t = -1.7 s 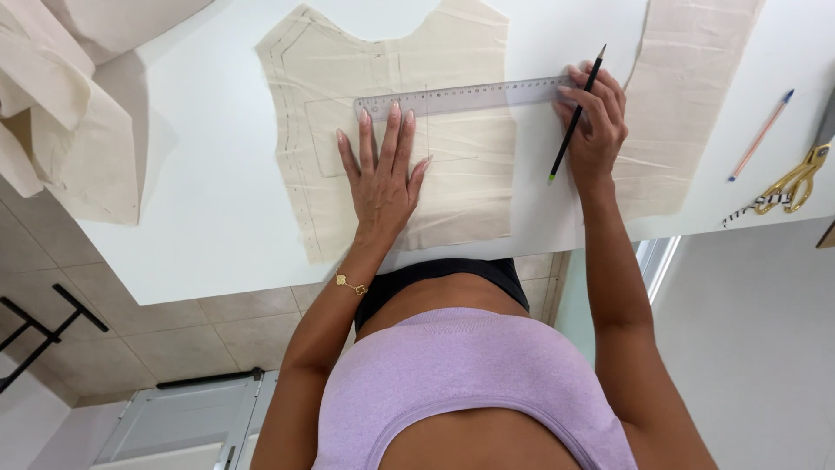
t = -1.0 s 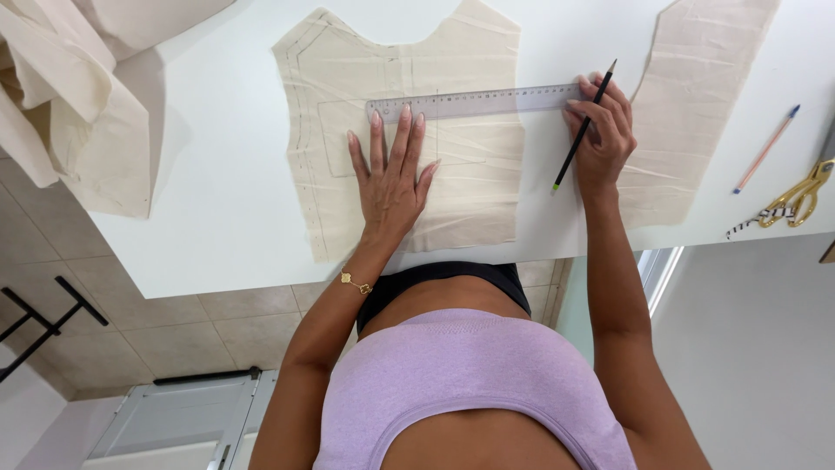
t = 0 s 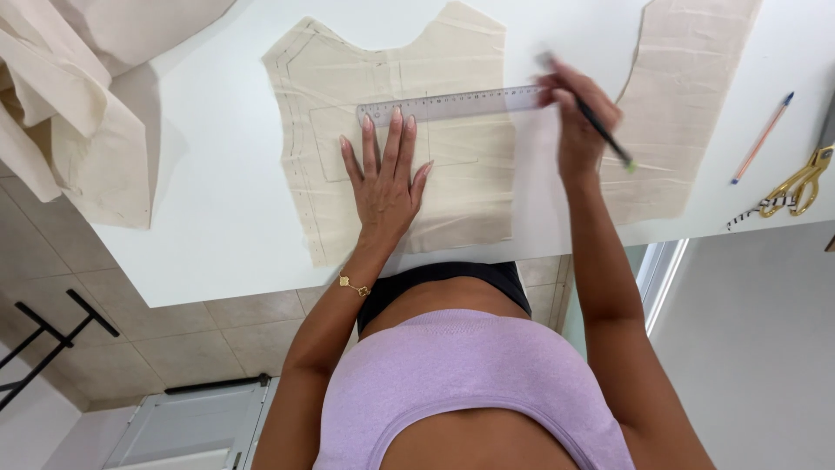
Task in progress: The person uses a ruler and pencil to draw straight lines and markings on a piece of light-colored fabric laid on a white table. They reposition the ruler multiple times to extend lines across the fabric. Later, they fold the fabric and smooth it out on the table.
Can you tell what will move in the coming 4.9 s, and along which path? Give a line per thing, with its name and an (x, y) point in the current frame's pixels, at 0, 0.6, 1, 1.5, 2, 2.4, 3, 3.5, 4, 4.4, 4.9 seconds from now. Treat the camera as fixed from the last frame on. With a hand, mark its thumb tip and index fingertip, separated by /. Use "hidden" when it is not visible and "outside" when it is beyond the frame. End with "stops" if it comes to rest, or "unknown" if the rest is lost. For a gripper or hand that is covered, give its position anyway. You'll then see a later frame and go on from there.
clear plastic ruler: (470, 102) (475, 103) (475, 103) (531, 106) (527, 104) stops
black pencil with green end: (590, 115) (498, 81) (551, 116) (561, 150) (552, 149) (554, 146) (574, 136) (554, 86) (541, 98) (491, 106) (583, 108)
left hand: (429, 161)/(412, 123) (432, 161)/(414, 122) (430, 160)/(414, 123) (426, 162)/(409, 123) (463, 158)/(454, 118) stops
right hand: (562, 91)/(556, 64) (457, 77)/(452, 91) (524, 86)/(511, 93) (540, 147)/(535, 128) (530, 144)/(528, 127) (534, 141)/(530, 125) (566, 108)/(556, 89) (517, 74)/(500, 92) (503, 83)/(490, 95) (451, 95)/(446, 99) (541, 81)/(530, 87)

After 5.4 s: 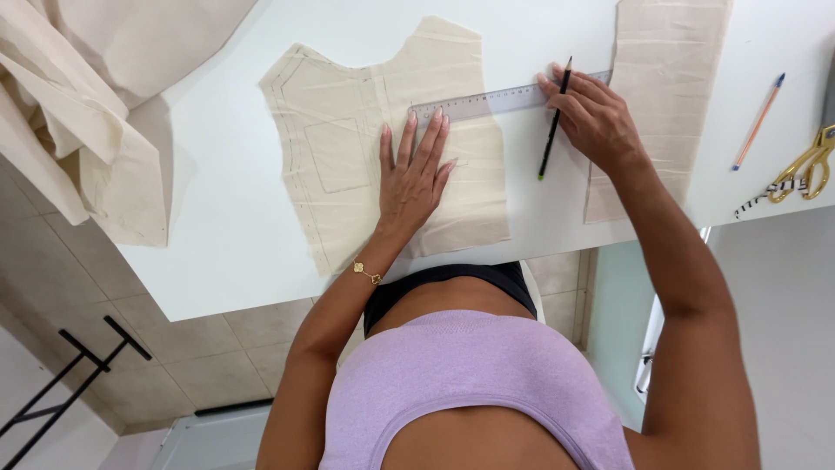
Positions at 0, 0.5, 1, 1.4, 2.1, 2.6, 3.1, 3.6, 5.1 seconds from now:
clear plastic ruler: (514, 98) (512, 95) (510, 95) (510, 96) (509, 93) (516, 82) (460, 169) (457, 180) (460, 179)
black pencil with green end: (555, 119) (535, 64) (527, 87) (526, 88) (576, 131) (540, 189) (467, 279) (557, 245) (515, 100)
left hand: (453, 158)/(446, 121) (451, 154)/(443, 118) (452, 156)/(445, 119) (452, 156)/(444, 120) (446, 153)/(441, 117) (386, 140)/(393, 106) (440, 158)/(451, 127) (458, 163)/(439, 106) (470, 167)/(453, 112)
right hand: (548, 97)/(547, 102) (476, 63)/(487, 76) (481, 91)/(471, 95) (481, 89)/(471, 93) (565, 90)/(562, 100) (546, 141)/(547, 153) (466, 247)/(477, 241) (548, 200)/(537, 172) (471, 76)/(480, 100)

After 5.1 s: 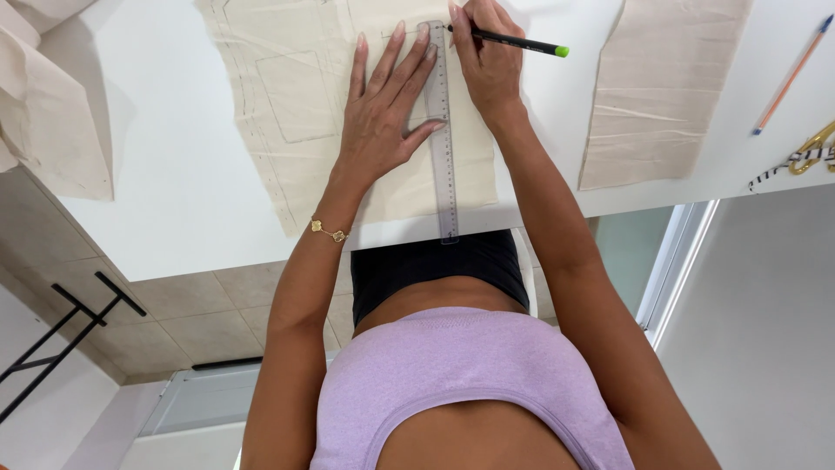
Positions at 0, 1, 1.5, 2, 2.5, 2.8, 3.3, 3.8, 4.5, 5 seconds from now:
clear plastic ruler: (441, 133) (440, 138) (439, 139) (438, 138) (437, 137) (435, 138) (436, 109) (663, 102) (572, 251) (572, 251)
black pencil with green end: (506, 39) (509, 37) (498, 73) (507, 112) (505, 68) (499, 74) (447, 191) (608, 161) (541, 215) (478, 244)
left hand: (452, 120)/(434, 52) (451, 117)/(433, 50) (450, 116)/(433, 50) (450, 116)/(433, 50) (449, 117)/(435, 50) (455, 118)/(437, 51) (301, 109)/(293, 70) (297, 96)/(266, 54) (310, 166)/(288, 142) (291, 180)/(282, 155)
right hand: (456, 7)/(466, 38) (456, 7)/(470, 38) (454, 38)/(468, 67) (461, 87)/(473, 115) (456, 46)/(466, 73) (469, 11)/outside (452, 169)/(445, 166) (647, 142)/(635, 157) (540, 173)/(538, 164) (474, 215)/(460, 174)

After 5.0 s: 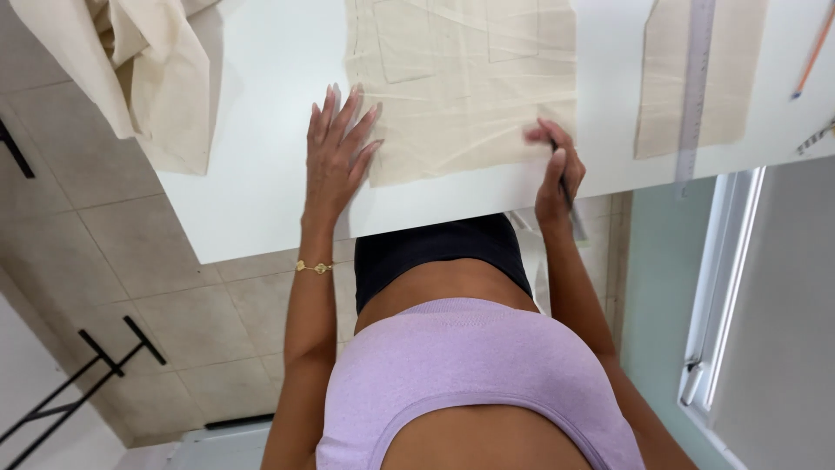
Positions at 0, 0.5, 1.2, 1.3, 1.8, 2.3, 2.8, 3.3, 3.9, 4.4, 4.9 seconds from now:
black pencil with green end: (565, 187) (428, 221) (415, 217) (418, 217) (420, 217) (443, 212) (448, 210) (477, 206) (506, 200) (519, 200) (569, 189)
left hand: (377, 140)/(376, 109) (389, 180)/(384, 141) (384, 172)/(380, 137) (384, 172)/(380, 137) (383, 172)/(379, 137) (383, 178)/(379, 141) (381, 177)/(377, 140) (381, 178)/(377, 141) stops
right hand: (564, 151)/(542, 122) (403, 198)/(408, 190) (404, 193)/(401, 188) (407, 192)/(405, 187) (406, 190)/(405, 188) (432, 184)/(433, 181) (431, 180)/(434, 179) (465, 173)/(467, 175) (496, 170)/(496, 171) (506, 169)/(507, 173) (562, 158)/(560, 160)

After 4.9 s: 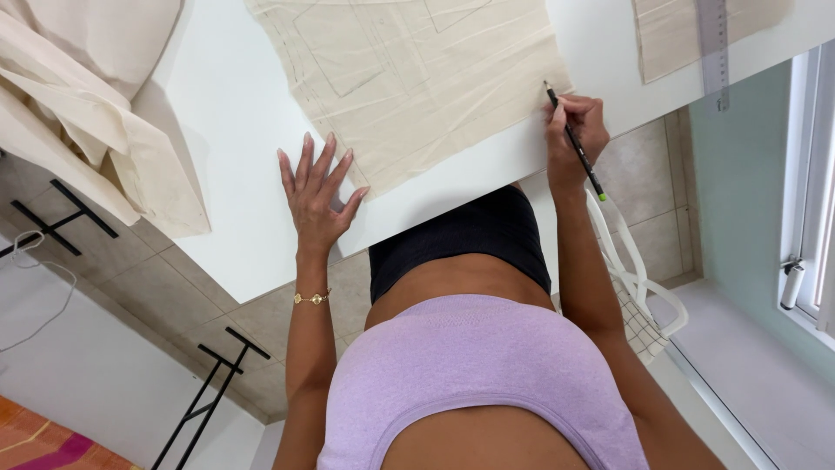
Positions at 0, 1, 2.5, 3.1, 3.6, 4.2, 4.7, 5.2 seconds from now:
black pencil with green end: (574, 141) (627, 127) (692, 9) outside outside stops
cream bodice fabric piece with pencil markings: (411, 73) (411, 73) (411, 73) (411, 73) (415, 32) outside outside outside
left hand: (373, 185)/(354, 153) (370, 181)/(345, 145) (300, 155)/(278, 135) (297, 55)/(265, 28) (322, 10)/outside outside outside unknown
right hand: (561, 104)/(560, 107) (636, 93)/(631, 79) outside outside outside outside outside unknown

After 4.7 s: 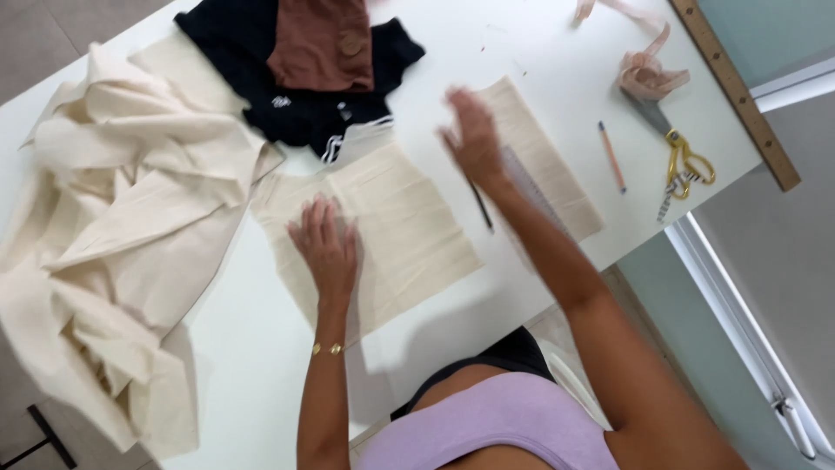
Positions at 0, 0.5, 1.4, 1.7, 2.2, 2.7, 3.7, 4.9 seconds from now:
cream bodice fabric piece with pencil markings: (365, 235) (298, 254) stops
left hand: (354, 223)/(334, 202) (477, 65)/(470, 29) outside outside outside outside outside outside
right hand: (437, 127)/(446, 97) outside outside outside outside outside outside outside

